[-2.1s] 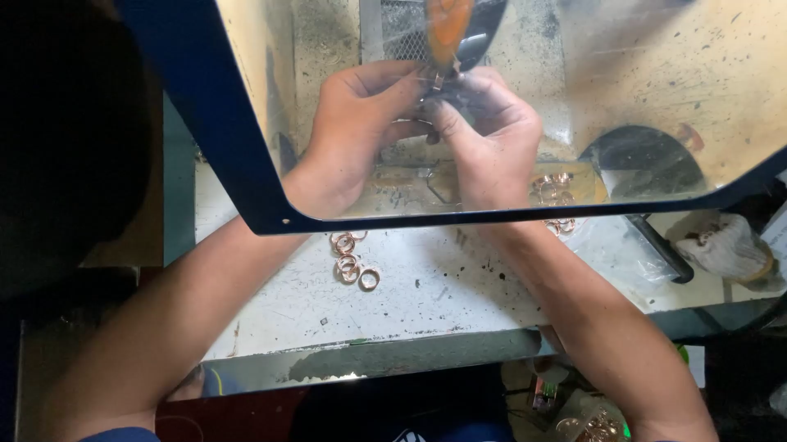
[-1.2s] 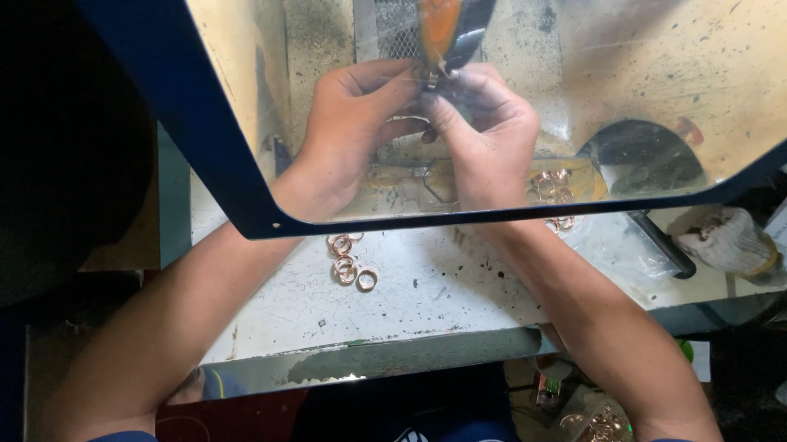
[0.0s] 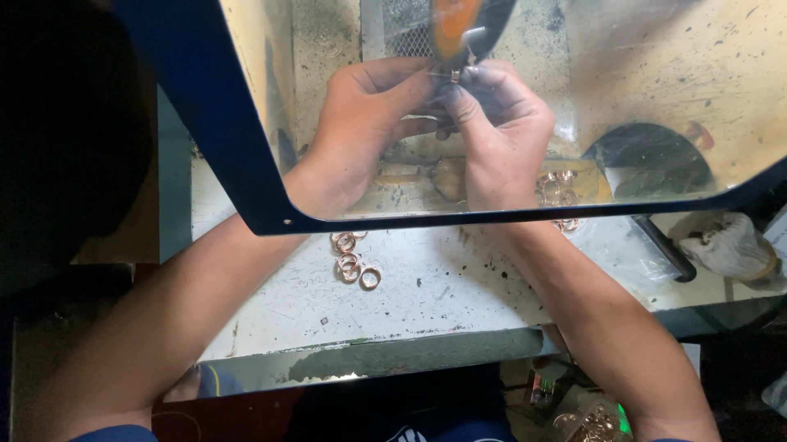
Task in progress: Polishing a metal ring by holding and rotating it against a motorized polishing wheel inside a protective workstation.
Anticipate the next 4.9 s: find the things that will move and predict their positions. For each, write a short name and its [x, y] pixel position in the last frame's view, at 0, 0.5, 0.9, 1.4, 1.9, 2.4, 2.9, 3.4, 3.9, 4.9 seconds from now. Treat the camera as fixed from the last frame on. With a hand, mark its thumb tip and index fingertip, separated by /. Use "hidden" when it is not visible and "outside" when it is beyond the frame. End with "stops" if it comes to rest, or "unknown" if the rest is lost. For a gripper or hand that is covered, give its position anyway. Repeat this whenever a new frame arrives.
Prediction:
rose-gold metal ring: [454, 76] [447, 77] [448, 77] [455, 101] [450, 100] [441, 75] [443, 85] [446, 78] [439, 110] [451, 79]
left hand: [442, 74]/[454, 74] [437, 74]/[451, 68] [439, 70]/[430, 52] [450, 126]/[443, 98] [448, 112]/[435, 77] [446, 48]/[437, 61] [442, 75]/[440, 60] [434, 74]/[429, 50] [432, 113]/[429, 89] [465, 74]/[459, 68]
right hand: [446, 86]/[454, 80] [438, 88]/[442, 78] [439, 86]/[444, 80] [445, 123]/[452, 106] [451, 109]/[469, 77] [444, 79]/[433, 60] [439, 96]/[432, 71] [445, 87]/[439, 71] [440, 122]/[456, 96] [456, 93]/[466, 79]

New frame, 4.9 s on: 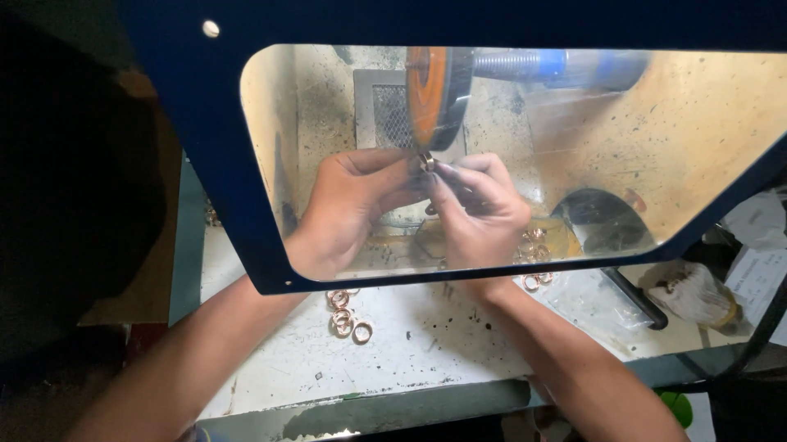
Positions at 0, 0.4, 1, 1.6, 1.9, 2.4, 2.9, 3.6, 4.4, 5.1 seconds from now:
rose-gold metal ring: [425, 162] [430, 160] [430, 161] [421, 173] [423, 181] [428, 183] [429, 175] [428, 182] [433, 159] [420, 160]
left hand: [435, 160]/[432, 153] [427, 159]/[432, 156] [431, 157]/[435, 158] [424, 170]/[413, 158] [420, 185]/[414, 170] [417, 182]/[415, 168] [419, 183]/[421, 169] [411, 196]/[418, 167] [421, 164]/[416, 150] [399, 160]/[401, 136]
right hand: [431, 172]/[437, 162] [431, 167]/[438, 154] [433, 162]/[436, 154] [423, 183]/[431, 173] [426, 192]/[433, 181] [427, 197]/[434, 184] [434, 190]/[437, 174] [428, 190]/[447, 165] [436, 172]/[426, 155] [419, 172]/[403, 163]

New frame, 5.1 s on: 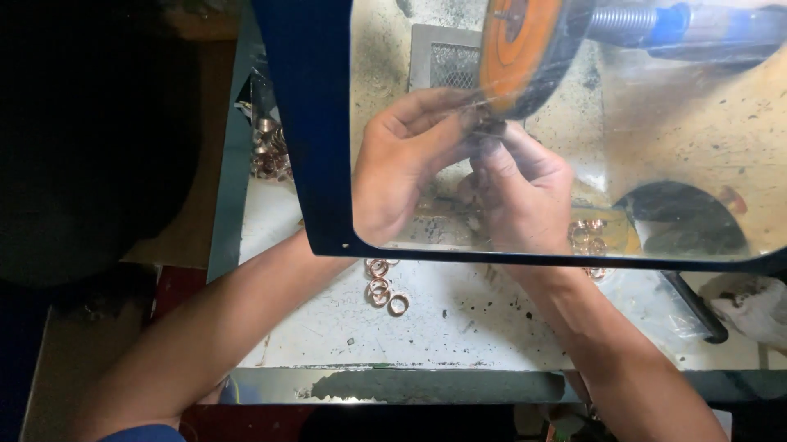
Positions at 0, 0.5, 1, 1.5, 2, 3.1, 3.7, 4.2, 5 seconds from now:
rose-gold metal ring: [489, 126] [492, 144] [483, 143] [493, 140] [492, 136] [462, 170] [479, 141] [486, 125] [485, 145]
left hand: [468, 123]/[473, 96] [484, 154]/[471, 144] [477, 136]/[471, 125] [484, 122]/[486, 129] [492, 148]/[497, 138] [462, 130]/[464, 134] [461, 146]/[466, 127] [474, 123]/[479, 103] [477, 158]/[492, 126]
right hand: [486, 140]/[466, 130] [500, 153]/[490, 135] [477, 152]/[479, 130] [513, 133]/[490, 122] [501, 136]/[493, 134] [456, 177]/[459, 155] [474, 164]/[476, 139] [488, 155]/[487, 117] [477, 163]/[475, 139]

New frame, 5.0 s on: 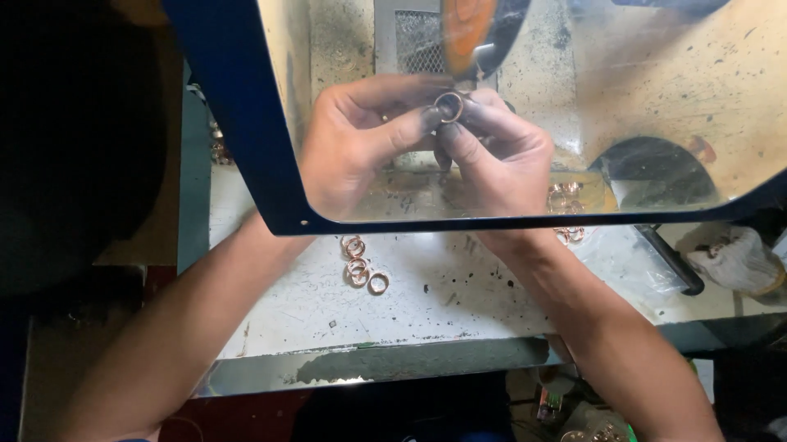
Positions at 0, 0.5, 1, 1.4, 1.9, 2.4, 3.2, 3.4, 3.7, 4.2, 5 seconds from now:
rose-gold metal ring: [449, 107] [455, 110] [453, 91] [448, 97] [446, 100] [454, 106] [459, 103] [459, 92] [456, 93] [454, 116] [457, 132]
left hand: [440, 120]/[454, 85] [447, 118]/[435, 110] [439, 83]/[443, 69] [435, 86]/[437, 74] [436, 89]/[436, 84] [447, 120]/[440, 78] [450, 118]/[440, 95] [451, 107]/[439, 91] [451, 102]/[435, 91] [453, 138]/[433, 102] [451, 153]/[452, 123]
right hand: [443, 128]/[439, 102] [467, 119]/[452, 111] [461, 105]/[451, 82] [458, 111]/[452, 84] [456, 115]/[449, 80] [451, 113]/[449, 97] [471, 114]/[454, 104] [468, 97]/[452, 96] [467, 94]/[452, 91] [462, 127]/[448, 112] [458, 142]/[486, 126]

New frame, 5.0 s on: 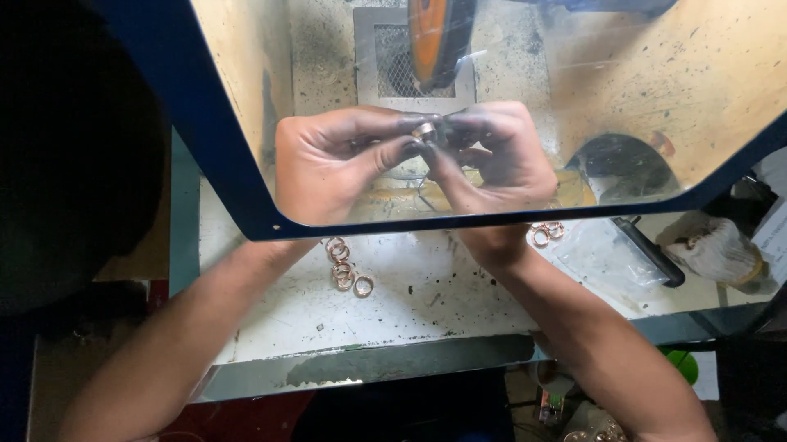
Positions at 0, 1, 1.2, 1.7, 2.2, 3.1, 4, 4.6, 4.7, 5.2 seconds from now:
rose-gold metal ring: [424, 130] [428, 117] [423, 96] [434, 95] [420, 93] [425, 114] [433, 103] [430, 96] stops
left hand: [418, 150]/[419, 122] [423, 133]/[409, 102] [420, 107]/[410, 85] [423, 106]/[411, 90] [413, 103]/[396, 87] [411, 124]/[386, 112] [423, 103]/[389, 85] [422, 99]/[388, 89] [424, 101]/[387, 89] [413, 96]/[374, 93]
right hand: [428, 140]/[451, 123] [429, 129]/[425, 126] [428, 102]/[416, 107] [438, 96]/[428, 99] [424, 94]/[413, 103] [428, 130]/[431, 112] [431, 111]/[437, 102] [430, 104]/[434, 96] stops

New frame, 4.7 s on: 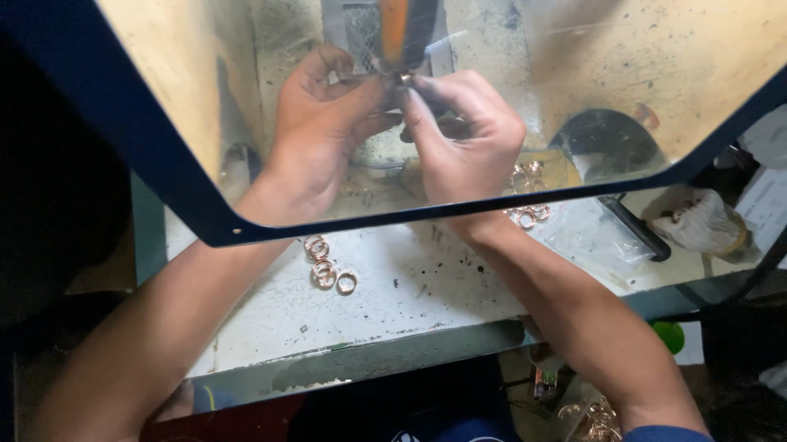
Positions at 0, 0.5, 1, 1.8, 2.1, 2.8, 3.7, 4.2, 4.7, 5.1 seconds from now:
rose-gold metal ring: [401, 79] [395, 77] [394, 84] [394, 73] [394, 72] [394, 69] [399, 100] [399, 80] [400, 82] [393, 76]
left hand: [394, 82]/[354, 71] [382, 77]/[340, 77] [379, 101]/[344, 91] [382, 72]/[345, 60] [382, 72]/[341, 60] [380, 73]/[333, 71] [386, 108]/[377, 72] [388, 75]/[406, 78] [391, 80]/[406, 89] [388, 71]/[400, 75]
right hand: [401, 88]/[406, 78] [401, 88]/[403, 76] [403, 101]/[400, 86] [397, 81]/[387, 70] [393, 80]/[385, 82] [391, 77]/[382, 76] [403, 111]/[406, 102] [398, 87]/[401, 84] [399, 93]/[403, 87] [391, 87]/[394, 74]

